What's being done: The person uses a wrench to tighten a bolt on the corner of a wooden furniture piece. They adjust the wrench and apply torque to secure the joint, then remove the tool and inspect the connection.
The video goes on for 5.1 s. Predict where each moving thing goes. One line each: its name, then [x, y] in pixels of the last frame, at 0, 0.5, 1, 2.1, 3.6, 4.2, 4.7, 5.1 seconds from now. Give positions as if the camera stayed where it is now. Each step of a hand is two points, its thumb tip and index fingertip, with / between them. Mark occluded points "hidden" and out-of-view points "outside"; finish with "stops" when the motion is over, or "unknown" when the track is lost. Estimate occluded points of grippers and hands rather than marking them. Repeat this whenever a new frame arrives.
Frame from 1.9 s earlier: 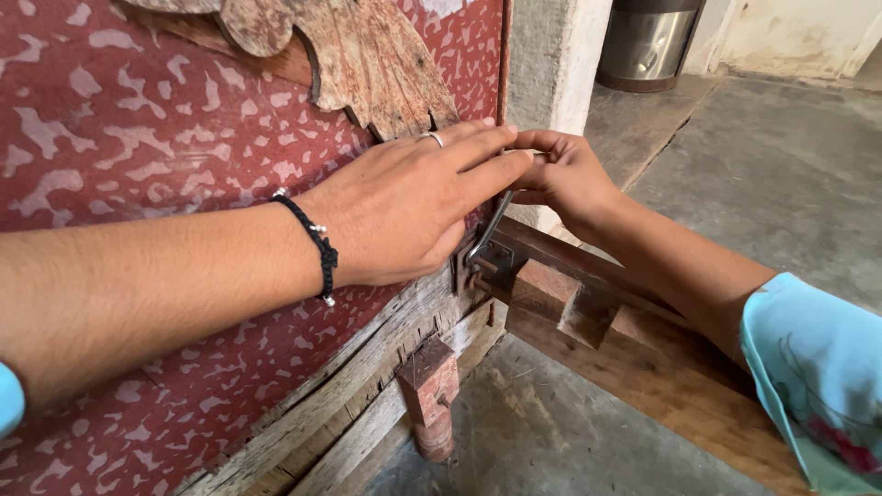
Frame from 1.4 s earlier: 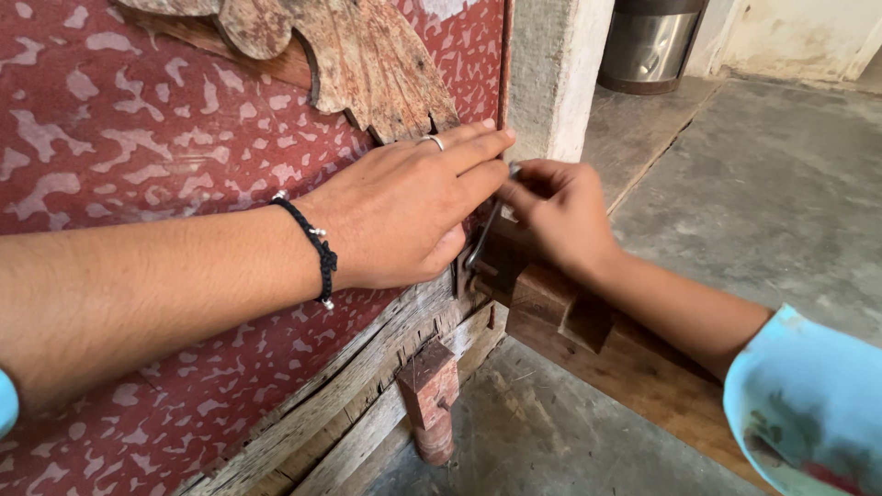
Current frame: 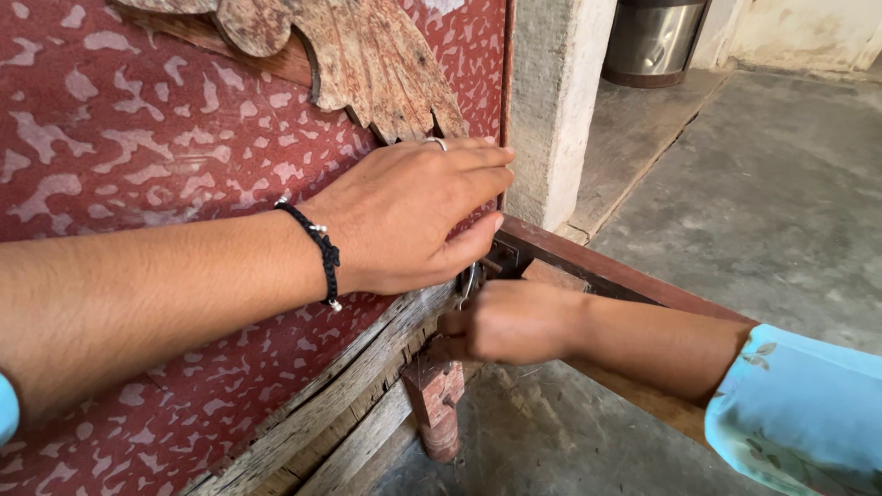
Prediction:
metal wrench: [467, 288] [464, 289] [461, 276] [461, 270] hidden [494, 224] [502, 202] [501, 207]
left hand: [491, 221]/[501, 175] [484, 216]/[499, 176] [480, 219]/[499, 182] [463, 204]/[501, 160] [483, 212]/[509, 138] [482, 212]/[509, 142] [489, 217]/[508, 161] [498, 225]/[507, 175]
right hand: [470, 353]/[431, 355] [466, 339]/[436, 334] [444, 333]/[454, 321] [458, 292]/[465, 240] [468, 221]/[534, 87] [508, 177]/[537, 103] [509, 173]/[515, 151] [509, 172]/[520, 155]

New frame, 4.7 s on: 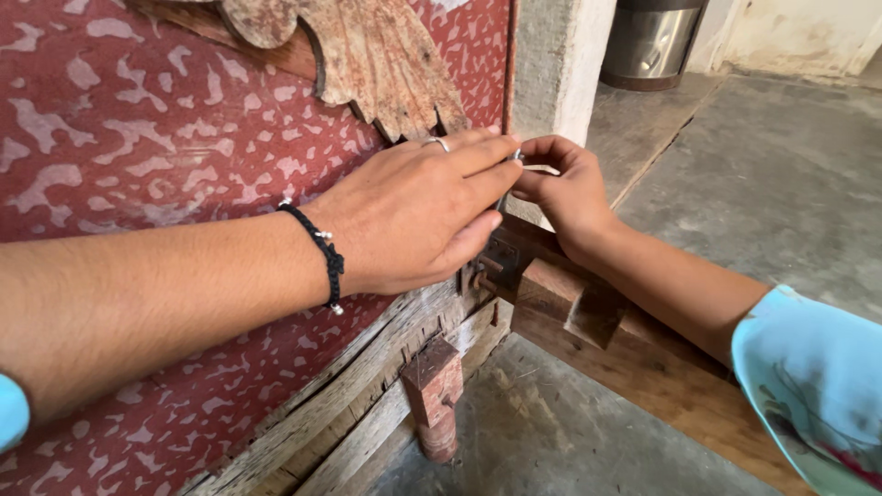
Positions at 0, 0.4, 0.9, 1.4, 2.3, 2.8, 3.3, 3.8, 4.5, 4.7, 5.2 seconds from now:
metal wrench: [503, 203] [502, 207] [471, 283] [466, 304] [453, 303] [446, 303] [454, 290] hidden hidden hidden hidden
left hand: [491, 217]/[510, 162] [500, 226]/[509, 175] [525, 207]/[494, 197] [525, 220]/[486, 208] [521, 225]/[493, 206] [508, 220]/[494, 202] [516, 212]/[516, 165] [516, 209]/[522, 144] [517, 209]/[522, 146] stops
right hand: [509, 174]/[515, 151] [510, 173]/[520, 156] [465, 340]/[438, 343] [472, 382]/[470, 368] [459, 349]/[420, 279] [453, 327]/[438, 266] [446, 305]/[456, 158] [456, 256]/[493, 131] [489, 195]/[514, 129] [493, 202]/[522, 119] [515, 178]/[504, 155]

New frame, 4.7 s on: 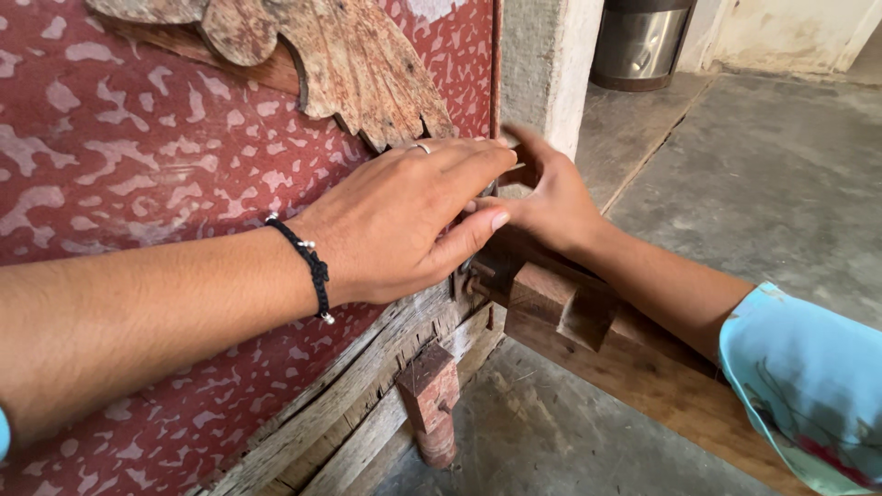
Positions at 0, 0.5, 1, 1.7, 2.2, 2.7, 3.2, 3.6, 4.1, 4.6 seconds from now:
metal wrench: hidden hidden [493, 201] [494, 193] [495, 188] [449, 308] [455, 313] [453, 308] stops
left hand: [500, 216]/[504, 153] [495, 215]/[506, 155] [492, 219]/[502, 161] [494, 218]/[504, 103] [502, 221]/[501, 111] [507, 255]/[520, 128] [509, 245]/[508, 127] [511, 245]/[509, 129] stops
right hand: [478, 206]/[505, 124] [500, 182]/[488, 160] [497, 176]/[508, 164] [467, 193]/[479, 175] [499, 152]/[514, 146] [466, 380]/[445, 370] [465, 396]/[462, 381] [464, 383]/[461, 368] [445, 385]/[423, 381] [446, 386]/[422, 382]

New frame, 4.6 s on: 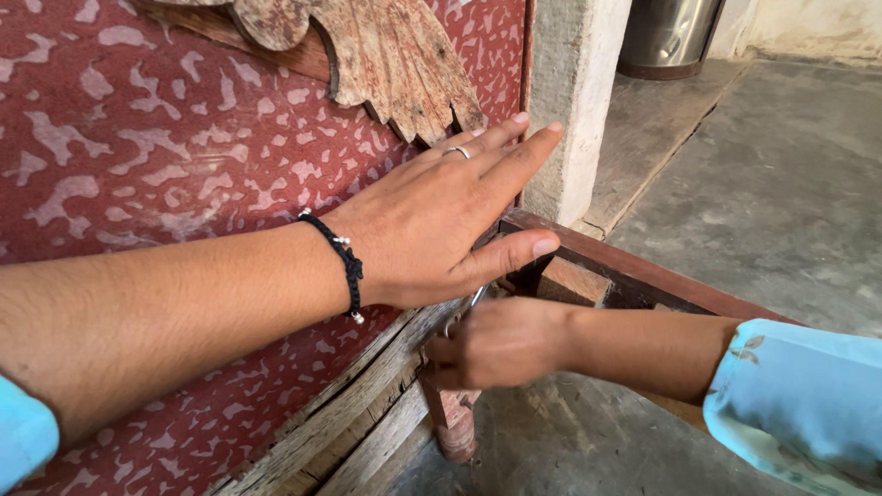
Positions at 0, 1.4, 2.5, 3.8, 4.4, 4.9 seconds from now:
metal wrench: [475, 298] hidden hidden hidden [519, 198] [514, 202]
left hand: [548, 243]/[546, 123] [543, 241]/[544, 126] [542, 230]/[546, 116] stops
right hand: [469, 379]/[445, 374] [438, 315]/[422, 287] [431, 276]/[468, 143] [494, 177]/[538, 103] [527, 159]/[524, 133] [519, 163]/[515, 166]

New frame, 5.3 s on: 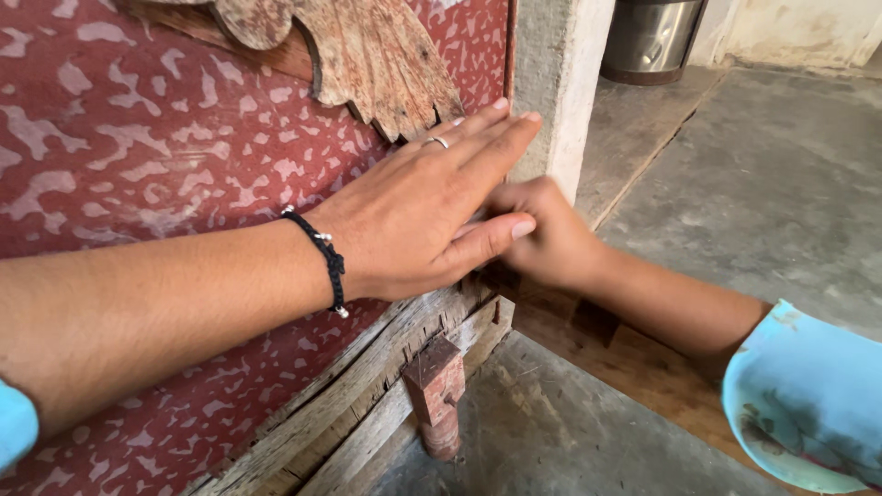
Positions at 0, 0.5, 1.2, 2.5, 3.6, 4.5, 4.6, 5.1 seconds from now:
metal wrench: [482, 244] [455, 302] [455, 291] [438, 307] hidden hidden hidden [513, 197]
right hand: [474, 234]/[465, 217] [457, 370]/[412, 360] [453, 347]/[418, 335] [448, 327]/[409, 247] [445, 274]/[473, 133] [487, 175]/[519, 115] [489, 175]/[507, 131] [512, 172]/[504, 153]

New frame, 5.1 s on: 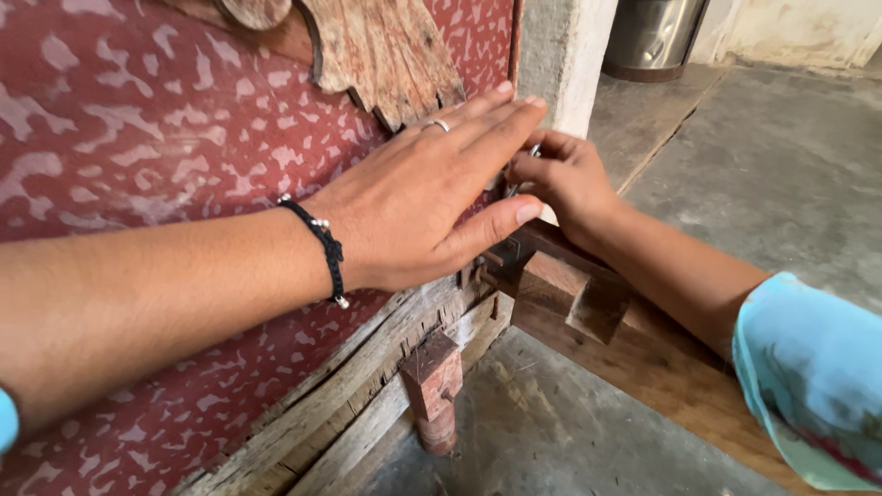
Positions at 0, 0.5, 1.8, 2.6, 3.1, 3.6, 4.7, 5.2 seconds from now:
metal wrench: [513, 192] [485, 198] [444, 301] [442, 297] [441, 297] [439, 297] hidden hidden
right hand: [512, 167]/[504, 147] [483, 190]/[483, 193] [449, 357]/[439, 339] [456, 325]/[443, 312] [446, 324]/[414, 258] [442, 318]/[409, 239] [436, 271]/[502, 118] [437, 269]/[474, 136]

